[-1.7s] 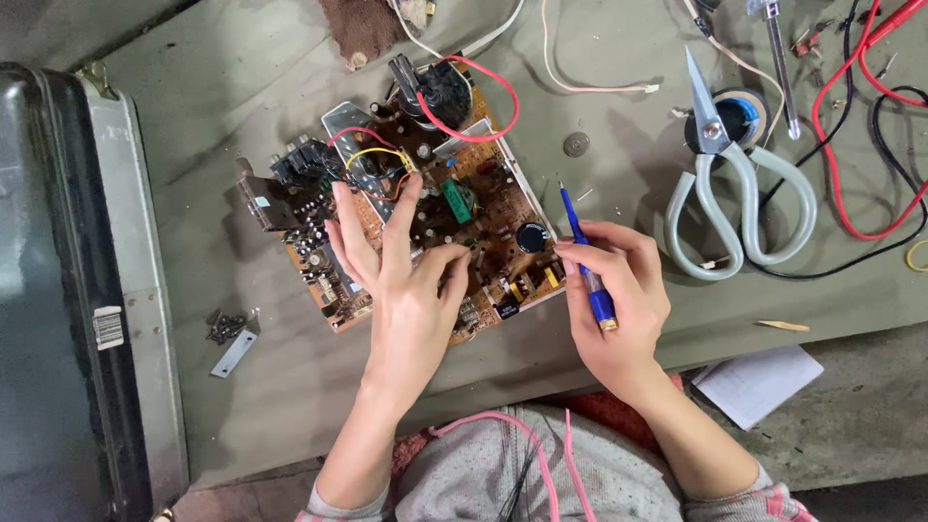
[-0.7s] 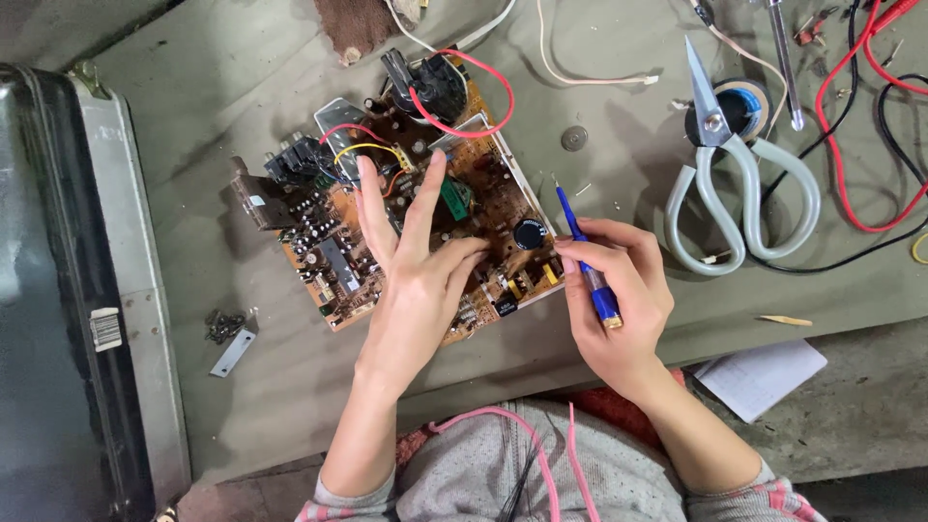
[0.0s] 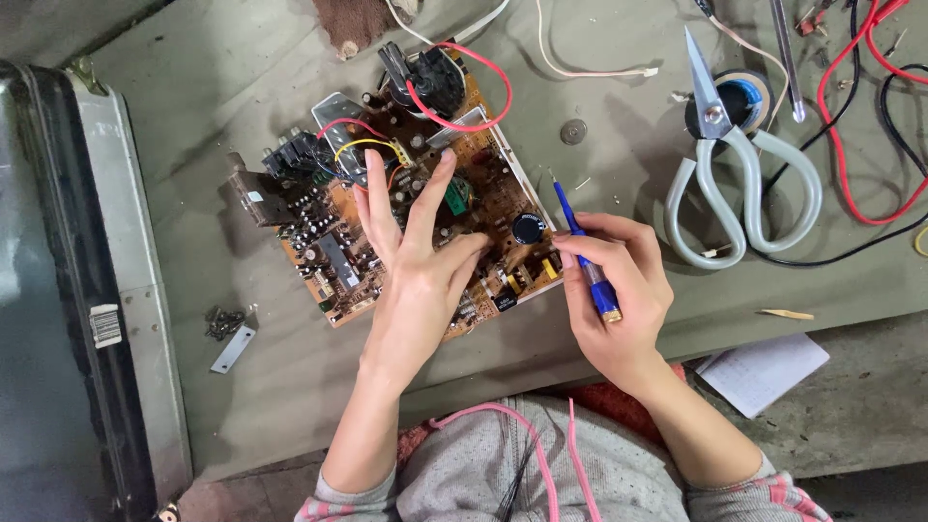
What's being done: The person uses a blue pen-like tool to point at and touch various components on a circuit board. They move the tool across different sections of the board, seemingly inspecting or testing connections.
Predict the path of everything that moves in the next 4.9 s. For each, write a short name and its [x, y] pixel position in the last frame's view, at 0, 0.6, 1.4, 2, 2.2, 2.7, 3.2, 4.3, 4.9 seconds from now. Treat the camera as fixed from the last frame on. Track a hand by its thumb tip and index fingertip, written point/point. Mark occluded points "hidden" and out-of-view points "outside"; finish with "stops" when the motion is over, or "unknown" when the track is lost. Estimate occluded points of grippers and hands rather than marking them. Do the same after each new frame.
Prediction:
blue pen-like tester screwdriver: [583, 251] [582, 251] [536, 283] [492, 284] [485, 286] [466, 276] [475, 257] [512, 261] [527, 261]
left hand: [478, 241]/[484, 249] [474, 248]/[467, 268] [472, 364]/[395, 244] [447, 342]/[374, 251] [442, 343]/[372, 253] [443, 348]/[368, 254] [443, 349]/[365, 255] [438, 337]/[366, 253] [439, 334]/[372, 251]
right hand: [570, 247]/[560, 241] [570, 248]/[560, 241] [519, 299]/[529, 278] [502, 295]/[486, 292] [490, 309]/[484, 288] [459, 280]/[467, 273] [474, 248]/[476, 250] [494, 258]/[522, 246] [510, 255]/[550, 238]

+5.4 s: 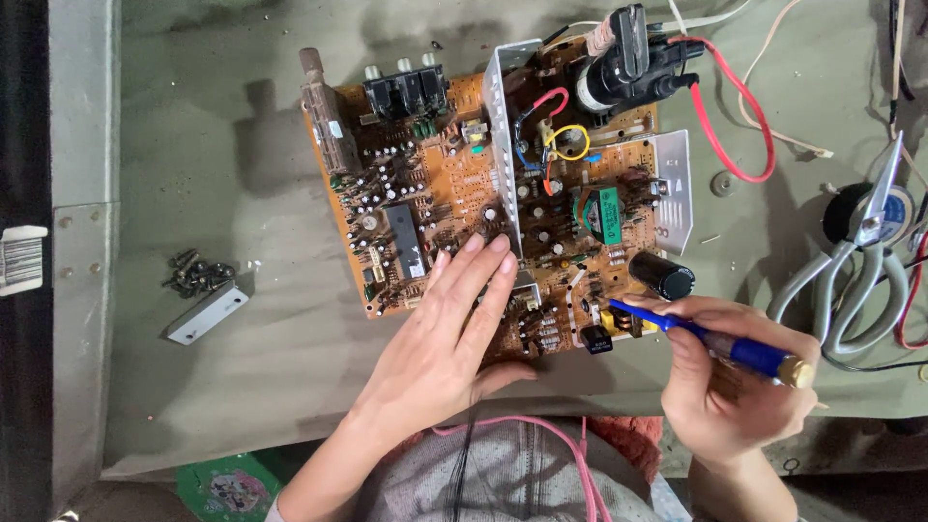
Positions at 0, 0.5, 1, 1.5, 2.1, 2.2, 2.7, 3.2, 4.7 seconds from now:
blue pen-like tester screwdriver: [703, 336] [695, 335] [696, 342] [699, 342] [725, 354] [719, 350] [716, 347] [712, 349] [681, 348]
right hand: [681, 327]/[730, 326] [670, 331]/[710, 323] [668, 337]/[713, 332] [677, 333]/[720, 330] [702, 351]/[750, 342] [695, 347]/[742, 342] [697, 344]/[738, 335] [690, 342]/[731, 337] [612, 320]/[654, 329]

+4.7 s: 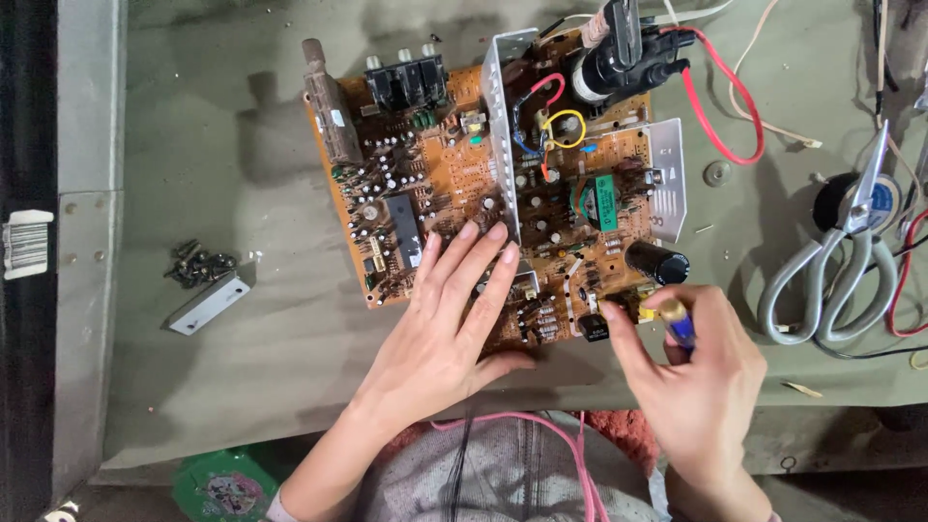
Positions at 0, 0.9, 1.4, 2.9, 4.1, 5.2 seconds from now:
blue pen-like tester screwdriver: [680, 329] [689, 312] [687, 302] [587, 427] [598, 428] [597, 421]
left hand: [538, 365]/[513, 254] [538, 367]/[507, 258] [538, 366]/[508, 258] [535, 361]/[525, 350] [558, 369]/[564, 354] [561, 364]/[558, 352]
right hand: [612, 304]/[653, 312] [605, 309]/[688, 321] [599, 304]/[682, 311] [570, 427]/[575, 408] [589, 417]/[590, 416] [571, 420]/[586, 407]

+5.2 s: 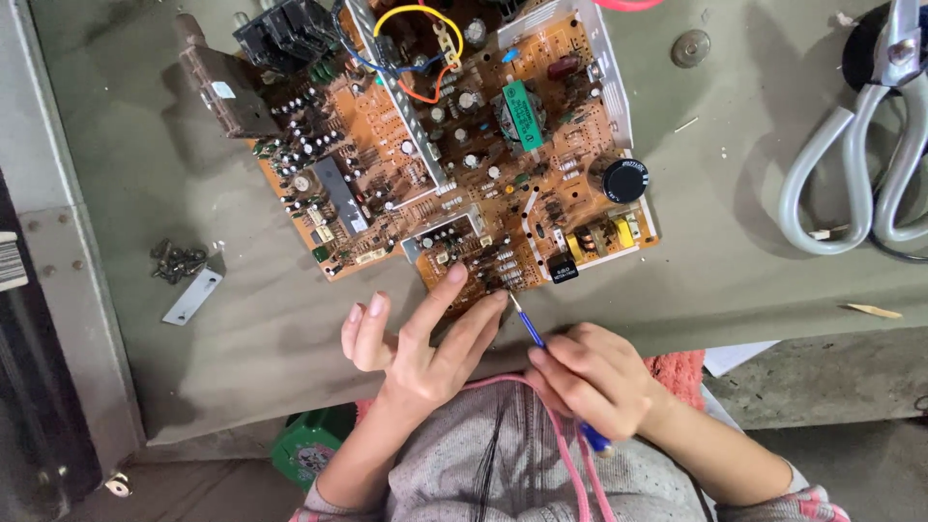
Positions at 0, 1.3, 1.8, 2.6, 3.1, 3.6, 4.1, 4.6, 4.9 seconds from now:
blue pen-like tester screwdriver: [557, 370] [553, 370] [520, 373] [523, 371] [538, 372] [535, 370] [533, 370] [555, 374] [542, 368]
left hand: [504, 311]/[498, 299] [480, 317]/[480, 307] [454, 293]/[455, 296] [461, 290]/[471, 293] [442, 289]/[456, 290] [445, 285]/[448, 290] stops
right hand: [527, 372]/[542, 355] [536, 369]/[545, 357] [507, 370]/[515, 355] [499, 367]/[513, 349] [528, 373]/[532, 357] [525, 374]/[528, 350] [527, 375]/[531, 356] [547, 378]/[546, 353] [532, 376]/[531, 350]

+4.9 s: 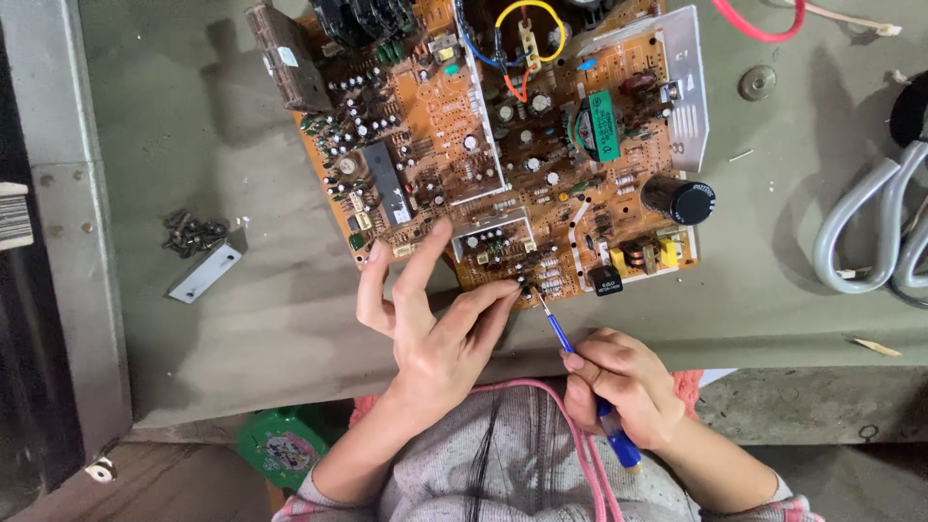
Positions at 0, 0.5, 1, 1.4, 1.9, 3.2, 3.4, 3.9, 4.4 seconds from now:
blue pen-like tester screwdriver: [586, 377] [602, 381] [625, 374] [642, 398] [606, 364] [563, 358] [576, 349] [587, 360] [570, 360]
left hand: [504, 282]/[505, 289] [495, 282]/[496, 291] [461, 297]/[459, 303] [492, 316]/[459, 293] [489, 317]/[460, 291] [483, 311]/[447, 292] [482, 314]/[443, 295] [475, 304]/[449, 296] [477, 304]/[450, 296]
right hand: [575, 384]/[575, 358] [592, 393]/[593, 364] [583, 361]/[604, 351] [583, 392]/[643, 365] [554, 331]/[582, 340] [518, 334]/[541, 333] [533, 320]/[551, 326] [547, 342]/[569, 335] [529, 343]/[546, 334]

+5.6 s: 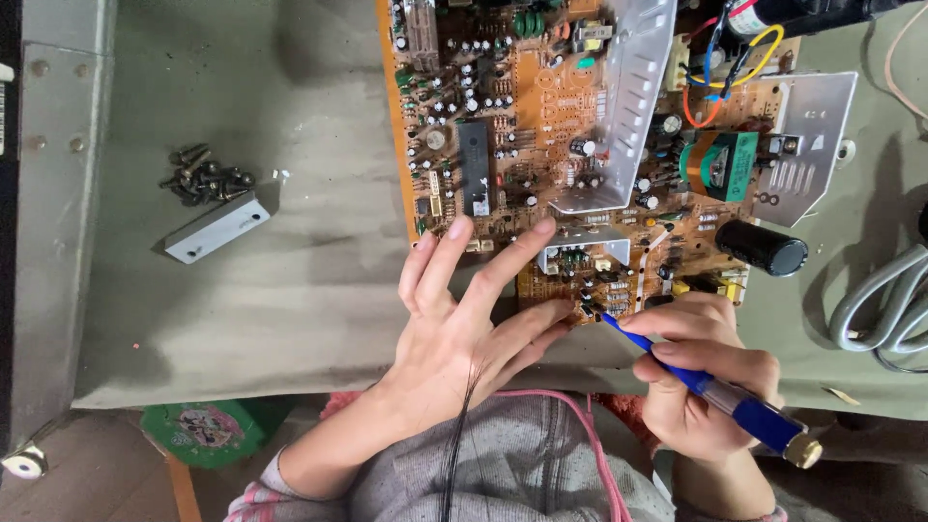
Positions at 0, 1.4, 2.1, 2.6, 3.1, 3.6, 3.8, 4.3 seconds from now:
blue pen-like tester screwdriver: [699, 383] [738, 408] [697, 365] [679, 375] [706, 365] [704, 363] [698, 371] [687, 374]
left hand: [567, 319]/[561, 312] [561, 309]/[554, 299] [563, 312]/[574, 301] [562, 317]/[574, 309] [558, 320]/[572, 302] [564, 316]/[571, 289] [563, 313]/[572, 287] [568, 321]/[588, 282]
right hand: [655, 364]/[680, 355] [668, 369]/[720, 375] [636, 339]/[673, 335] [610, 354]/[641, 346] [640, 326]/[683, 334] [638, 333]/[679, 334] [629, 342]/[681, 340] [622, 348]/[662, 337]

